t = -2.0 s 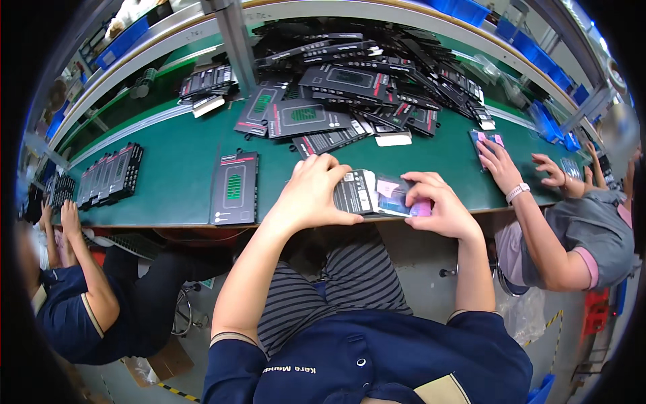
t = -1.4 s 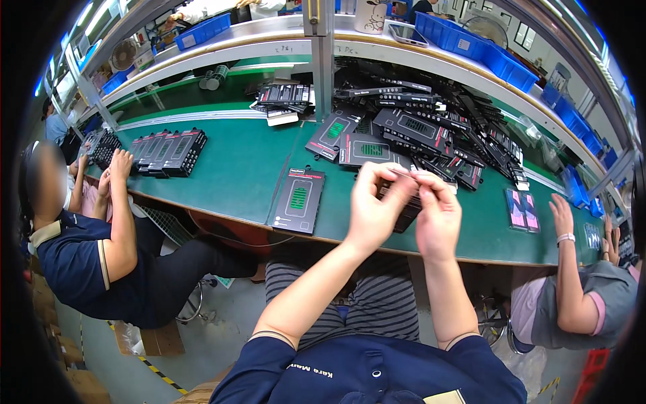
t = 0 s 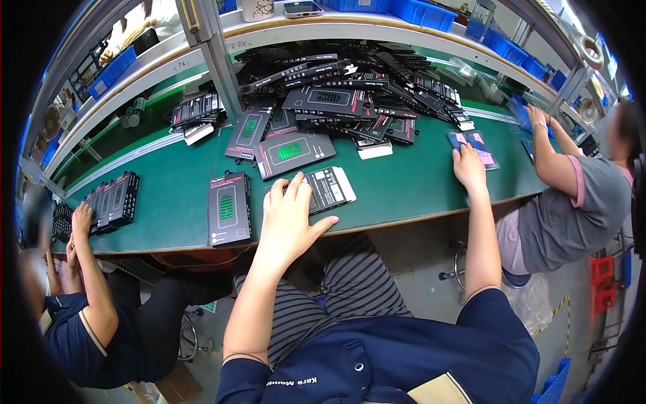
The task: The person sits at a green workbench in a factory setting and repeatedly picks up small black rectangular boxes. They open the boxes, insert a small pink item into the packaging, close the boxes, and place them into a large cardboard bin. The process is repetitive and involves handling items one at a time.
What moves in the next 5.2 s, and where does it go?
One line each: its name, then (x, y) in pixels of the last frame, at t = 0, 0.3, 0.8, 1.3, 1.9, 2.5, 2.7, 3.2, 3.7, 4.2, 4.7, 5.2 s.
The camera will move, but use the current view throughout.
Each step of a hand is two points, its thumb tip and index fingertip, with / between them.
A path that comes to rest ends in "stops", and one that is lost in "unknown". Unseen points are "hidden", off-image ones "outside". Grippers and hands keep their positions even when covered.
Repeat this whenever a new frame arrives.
black battery box: (316, 191) (323, 205) (332, 192) (310, 193) (275, 203) (225, 210) (225, 210) (225, 210) (225, 210) (225, 210) hidden hidden
black battery box: (295, 153) (295, 153) (295, 153) (295, 153) (295, 153) (326, 203) (341, 202) (326, 212) (329, 178) (317, 194) (233, 194) (217, 204)
pink item in clear blister: (460, 144) (406, 181) hidden hidden hidden hidden hidden hidden hidden hidden hidden hidden
pink item in clear blister: (482, 149) (482, 149) (482, 149) (482, 149) (482, 149) (482, 149) (475, 147) (367, 206) hidden hidden hidden hidden
left hand: (330, 216)/(306, 187) (335, 228)/(326, 182) (346, 219)/(324, 164) (299, 171)/(282, 168) (263, 195)/(239, 167) (330, 236)/(336, 196) (330, 219)/(338, 193) (345, 233)/(333, 186) (355, 191)/(306, 158) (306, 168)/(292, 169) (244, 202)/(206, 174) (245, 226)/(209, 209)
right hand: (448, 150)/(455, 146) (406, 197)/(418, 184) (370, 191)/(365, 152) (330, 172)/(332, 161) (289, 246)/(307, 238) (406, 155)/(406, 143) (468, 155)/(477, 148) (390, 222)/(390, 204) (351, 170)/(335, 153) (333, 173)/(344, 161) (305, 233)/(319, 226) (287, 219)/(280, 188)

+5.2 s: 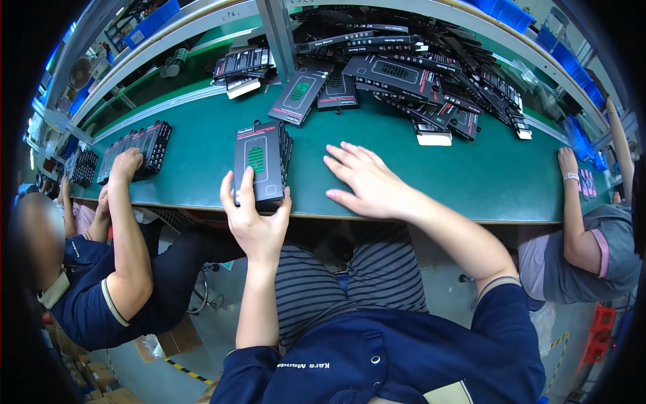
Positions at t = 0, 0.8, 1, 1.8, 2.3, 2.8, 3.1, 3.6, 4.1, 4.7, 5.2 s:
black battery box: (258, 164) (193, 137) stops
black battery box: (300, 94) (280, 130) (290, 134) (288, 156) (280, 164) (287, 153) (281, 161) (290, 168) (284, 158) (278, 153) (283, 156)
left hand: (284, 192)/(248, 167) (251, 158)/(233, 138) (288, 156)/(279, 138) (264, 153)/(269, 138) (272, 136)/(272, 127) (274, 129)/(274, 122) (273, 136)/(271, 128) (265, 155)/(263, 149) (264, 167)/(259, 153) stops
right hand: (331, 192)/(330, 157) (287, 170)/(284, 150) (290, 177)/(292, 169) (307, 165)/(306, 128) (306, 169)/(315, 127) (309, 156)/(318, 117) (305, 166)/(316, 126) (301, 187)/(320, 144) (307, 198)/(328, 153) stops

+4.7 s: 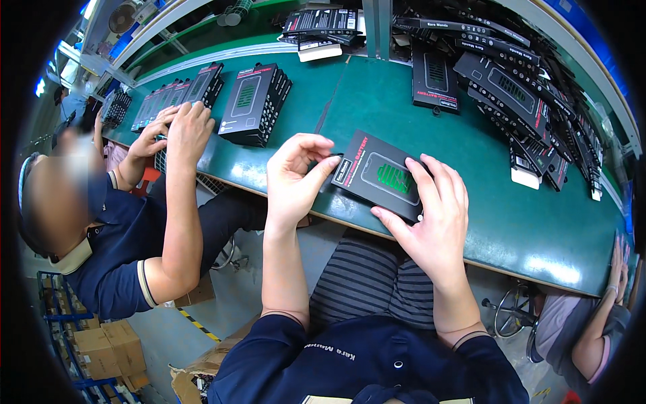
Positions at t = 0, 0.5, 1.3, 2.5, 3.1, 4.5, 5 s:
black battery box: (384, 176) (386, 177) (388, 176) (458, 229) (516, 245) (369, 177) (369, 177)
black battery box: (505, 88) (505, 88) (505, 88) (505, 88) (505, 88) (475, 157) (493, 180)
pink item in clear blister: hidden hidden hidden (609, 247) (609, 247) (609, 247) (591, 220)
left hand: (336, 161)/(330, 142) (337, 157)/(330, 136) (330, 155)/(318, 129) (438, 239)/(455, 186) (499, 239)/(488, 180) (453, 185)/(440, 130) (461, 227)/(473, 183)
right hand: (384, 210)/(415, 164) (384, 210)/(416, 165) (389, 209)/(418, 167) (510, 243)/(526, 222) (518, 221)/(512, 186) (476, 215)/(483, 204) (583, 211)/(593, 211)

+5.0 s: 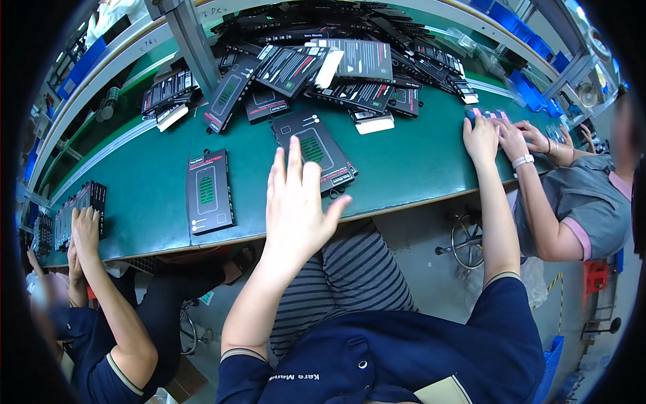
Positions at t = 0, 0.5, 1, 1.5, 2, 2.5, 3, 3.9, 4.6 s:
black battery box: hidden (269, 162) (339, 229) (325, 196) (324, 207) (329, 212) (315, 185) (220, 193) (197, 200)
pink item in clear blister: (476, 121) (401, 176) (401, 174) (373, 191) (381, 196) hidden hidden hidden hidden
left hand: (333, 197)/(317, 157) (260, 187)/(210, 162) (344, 254)/(353, 201) (342, 221)/(329, 169) (345, 229)/(344, 175) (348, 230)/(337, 177) (301, 164)/(279, 156) (208, 194)/(193, 169) (292, 158)/(262, 139)
right hand: (466, 120)/(478, 114) (401, 194)/(406, 172) (396, 195)/(412, 173) (399, 218)/(385, 199) (417, 210)/(391, 200) (365, 219)/(345, 193) (336, 178)/(340, 165) (270, 244)/(279, 229) (367, 169)/(369, 154)

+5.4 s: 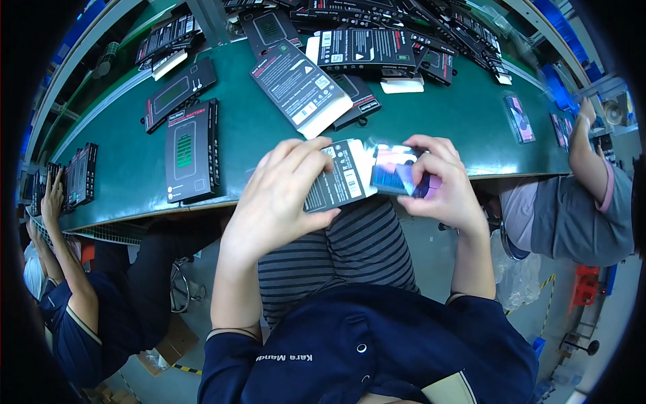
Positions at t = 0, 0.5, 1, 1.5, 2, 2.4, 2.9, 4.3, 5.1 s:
black battery box: (321, 177) (337, 130) (324, 135) (175, 151) (178, 156) (178, 156) (178, 156) hidden hidden
black battery box: (301, 89) (301, 89) (301, 89) (301, 89) (329, 165) (336, 163) (344, 173) (168, 157) (159, 155)
pink item in clear blister: (519, 118) (519, 118) (519, 118) (519, 118) (519, 118) (448, 145) hidden hidden hidden
left hand: (322, 211)/(323, 170) (382, 161)/(313, 93) (307, 107)/(282, 100) (172, 149)/(135, 125) (337, 204)/(336, 139) (352, 192)/(349, 130) (353, 198)/(348, 128) (162, 156)/(145, 135) (186, 179)/(151, 167)
right hand: (410, 195)/(426, 177) (396, 133)/(367, 92) (365, 115)/(380, 92) (279, 202)/(289, 174) (486, 110)/(489, 107) (445, 158)/(458, 150) (393, 191)/(372, 172) (238, 144)/(222, 136) (227, 89)/(210, 77)

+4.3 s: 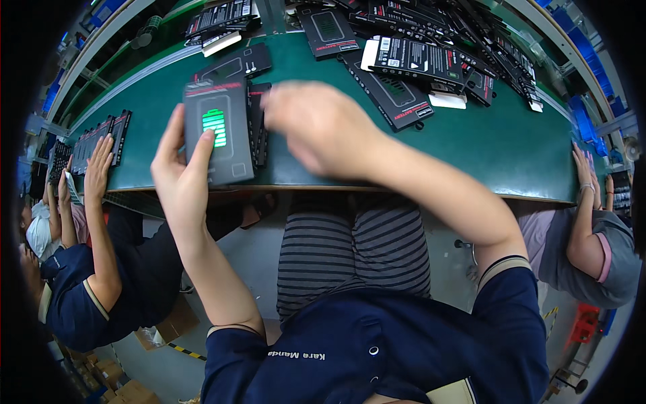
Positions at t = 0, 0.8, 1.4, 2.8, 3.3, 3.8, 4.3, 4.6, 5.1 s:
black battery box: (218, 131) (208, 129) (167, 120) (167, 114) stops
black battery box: (235, 66) (226, 67) (204, 63) (383, 166) (363, 157) (354, 159) (361, 120) (357, 136) (355, 153)
pink item in clear blister: hidden hidden (536, 143) (482, 161) (438, 149) (420, 166) (374, 85) (365, 98) hidden
left hand: (211, 130)/(195, 107) (230, 157)/(196, 139) (188, 149)/(159, 138) (390, 156)/(396, 122) (367, 186)/(384, 134) (368, 185)/(366, 128) (399, 127)/(322, 55) (391, 133)/(320, 83) (342, 91)/(322, 79)
right hand: (292, 131)/(279, 121) (278, 77)/(261, 63) (231, 89)/(220, 68) (473, 176)/(491, 169) (431, 176)/(449, 149) (419, 190)/(424, 148) (418, 101)/(395, 77) (400, 94)/(396, 97) (387, 105)/(387, 85)

